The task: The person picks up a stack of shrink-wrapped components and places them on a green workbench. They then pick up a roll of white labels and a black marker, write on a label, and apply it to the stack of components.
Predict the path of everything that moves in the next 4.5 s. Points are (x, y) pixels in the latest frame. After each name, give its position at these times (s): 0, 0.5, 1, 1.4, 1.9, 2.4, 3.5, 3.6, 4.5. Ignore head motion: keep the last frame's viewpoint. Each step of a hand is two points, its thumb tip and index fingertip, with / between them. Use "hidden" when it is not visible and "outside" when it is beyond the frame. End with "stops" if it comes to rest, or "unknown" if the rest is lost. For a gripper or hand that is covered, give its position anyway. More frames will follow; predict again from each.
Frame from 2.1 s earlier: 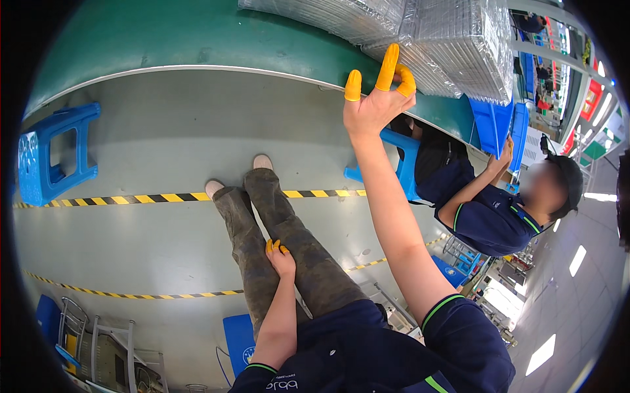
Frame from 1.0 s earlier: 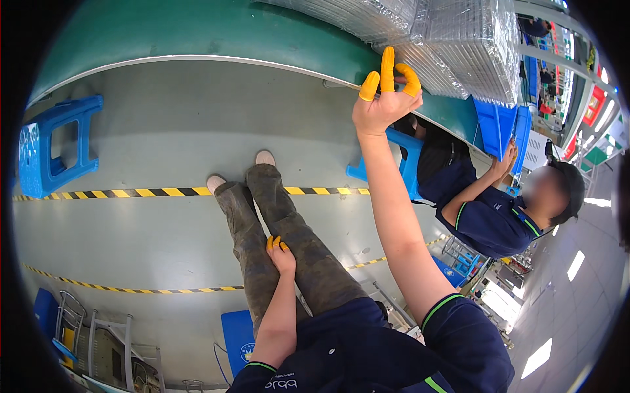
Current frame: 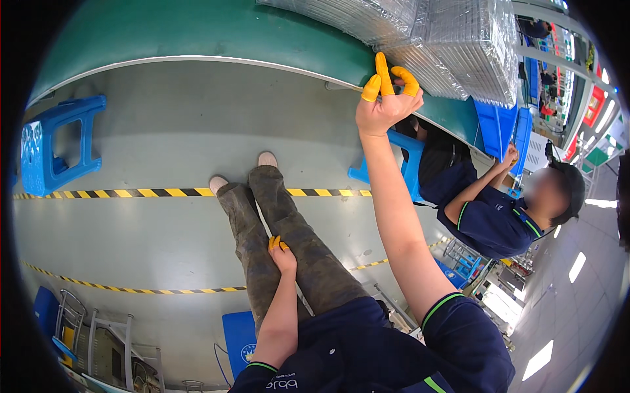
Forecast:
left hand: (283, 244)/(279, 238) (286, 242)/(282, 236) (290, 233)/(289, 227) (218, 243)/(216, 235) (212, 322)/(216, 318) (103, 277)/(105, 266) unknown
right hand: (373, 76)/(381, 62) (374, 75)/(383, 61) (377, 77)/(383, 60) (349, 44)/(357, 47) (283, 21)/(280, 24) (271, 38)/(285, 19) outside unknown

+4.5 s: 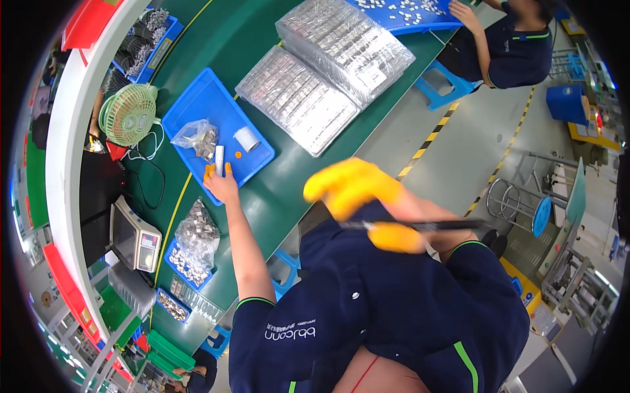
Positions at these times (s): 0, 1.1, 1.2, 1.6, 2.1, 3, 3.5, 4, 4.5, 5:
smaller shrink-wrapped stack of component trays: (296, 100) (296, 100) (304, 102) (301, 107) (303, 111) (302, 139) (307, 123) (306, 121) (309, 122) (306, 103)
large blue plastic tray: (217, 133) (209, 157) stops
black marker: (413, 226) (419, 118) (378, 134) (363, 134) (367, 139) (379, 150) (293, 53) (250, 83) (247, 90) (239, 77)
left hand: (225, 166)/(210, 165) (248, 77)/(242, 76) (249, 78)/(245, 79) (245, 76)/(240, 83) (256, 77)/(255, 81) (241, 111)/(255, 120) (289, 190)/(297, 173) (336, 170)/(336, 163) (313, 184)/(314, 173) (323, 161)/(320, 155)
right hand: (363, 221)/(334, 202) (382, 119)/(366, 100) (368, 142)/(361, 131) (350, 138)/(348, 131) (356, 140)/(351, 133) (363, 150)/(363, 134) (298, 63)/(294, 61) (263, 92)/(263, 95) (259, 93)/(262, 98) (251, 76)/(255, 77)

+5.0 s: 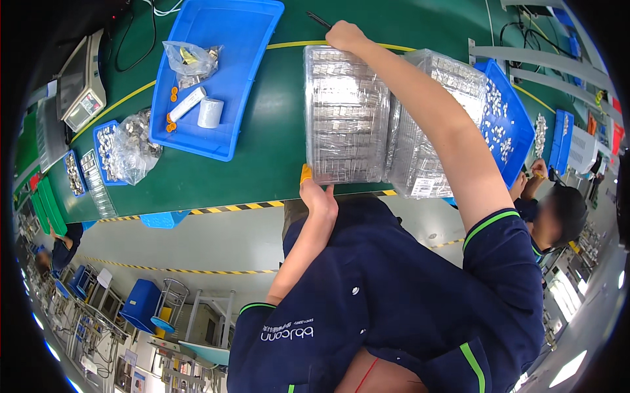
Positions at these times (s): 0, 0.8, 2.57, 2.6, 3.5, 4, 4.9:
large blue plastic tray: (213, 81) (213, 81) (213, 81) (213, 81) (239, 107) (237, 97) (237, 97)
black marker: (322, 23) (416, 145) (365, 203) (364, 203) (395, 230) (367, 203) (348, 184)
roll of white labels: (187, 104) (187, 104) (187, 104) (187, 104) (187, 104) (187, 104) (233, 110)
black marker cap: hidden hidden hidden hidden (372, 224) (376, 180) (358, 159)
left hand: (308, 175)/(309, 164) (287, 169)/(292, 157) (275, 175)/(244, 154) (253, 166)/(218, 153) (286, 150)/(272, 133) (311, 179)/(303, 165) (241, 123)/(221, 113)
right hand: (333, 35)/(333, 37) (390, 162)/(368, 142) (359, 197)/(364, 199) (358, 198)/(365, 203) (387, 214)/(372, 201) (357, 187)/(354, 177) (340, 169)/(338, 159)

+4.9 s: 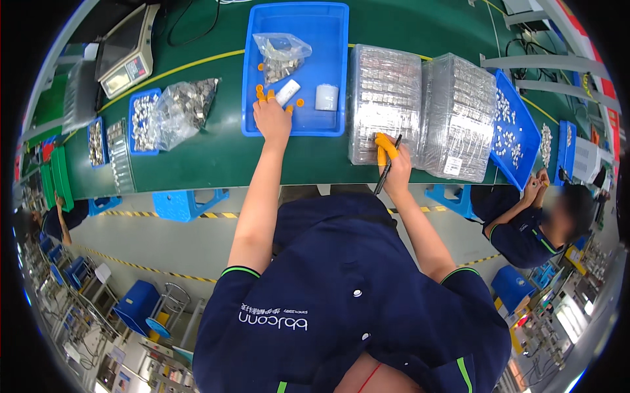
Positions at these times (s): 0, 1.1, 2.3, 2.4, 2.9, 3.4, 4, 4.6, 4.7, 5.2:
black marker: (388, 165) (392, 196) (405, 170) (400, 167) (496, 116) (427, 191) (442, 197) (485, 226) (507, 225) (471, 225)
roll of white labels: (285, 94) (282, 182) (355, 263) (357, 253) (344, 239) (368, 203) (385, 221) (408, 242) (415, 248) (428, 274)
black marker cap: (398, 142) (370, 132) (364, 205) (365, 207) (341, 190) (308, 166) (307, 167) (316, 214) (319, 222) (328, 245)
left hand: (288, 109)/(271, 97) (279, 175)/(277, 148) (358, 205)/(368, 208) (364, 199)/(365, 200) (328, 174)/(341, 186) (272, 163)/(300, 136) (306, 176)/(346, 164) (393, 226)/(356, 204) (396, 232)/(362, 214) (396, 246)/(359, 243)
right hand: (381, 152)/(381, 141) (336, 176)/(346, 137) (378, 152)/(372, 173) (373, 153)/(369, 173) (502, 106)/(480, 98) (382, 201)/(385, 168) (392, 216)/(408, 181) (469, 205)/(459, 175) (506, 211)/(483, 162) (416, 248)/(433, 206)

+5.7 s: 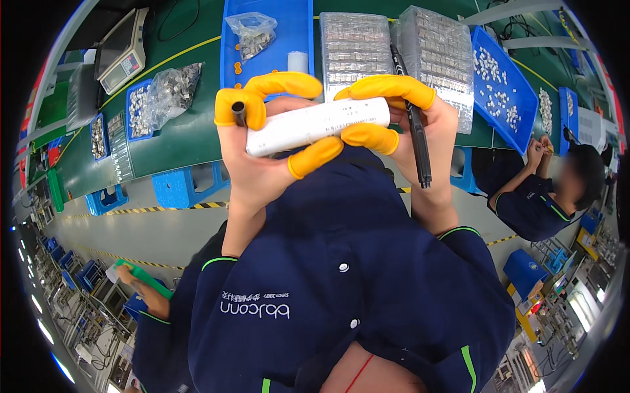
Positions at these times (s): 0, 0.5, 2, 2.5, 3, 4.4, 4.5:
black marker: (412, 118) (424, 164) (433, 192) (434, 187) (436, 188) (444, 188) (441, 187)
roll of white labels: (317, 126) (308, 117) (313, 138) (314, 137) (315, 136) (321, 131) (320, 130)
black marker cap: (239, 113) (229, 102) (232, 129) (234, 127) (232, 128) (238, 118) (237, 118)
left hand: (339, 148)/(272, 107) (327, 128)/(264, 93) (338, 150)/(272, 114) (337, 151)/(274, 108) (338, 150)/(269, 115) (342, 146)/(271, 97) (340, 145)/(270, 97)
right hand: (349, 134)/(357, 86) (391, 139)/(400, 122) (359, 151)/(382, 143) (361, 149)/(381, 138) (360, 150)/(382, 135) (373, 144)/(392, 137) (371, 142)/(390, 135)

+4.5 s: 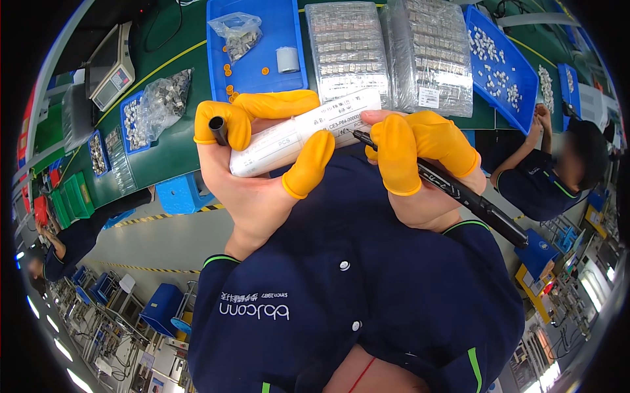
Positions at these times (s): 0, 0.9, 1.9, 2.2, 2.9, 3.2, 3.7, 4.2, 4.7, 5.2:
black marker: (441, 183) (436, 183) (435, 191) (436, 190) (421, 191) (419, 188) stops
black marker cap: (218, 130) (228, 126) (229, 115) (231, 114) (217, 125) stops
left hand: (328, 146)/(249, 104) (332, 145)/(262, 105) (324, 131)/(264, 104) (319, 129)/(270, 111) (307, 132)/(249, 110) (305, 129)/(248, 112) (307, 127)/(251, 109) (309, 128)/(252, 110) (307, 129)/(249, 110) (306, 130)/(247, 113)
right hand: (361, 139)/(382, 130) (359, 144)/(379, 135) (381, 155)/(386, 146) (374, 147)/(381, 138) (355, 141)/(368, 142) (354, 140)/(364, 138) (353, 136)/(366, 137) (352, 136)/(363, 130) (356, 137)/(366, 131) (359, 140)/(369, 132)

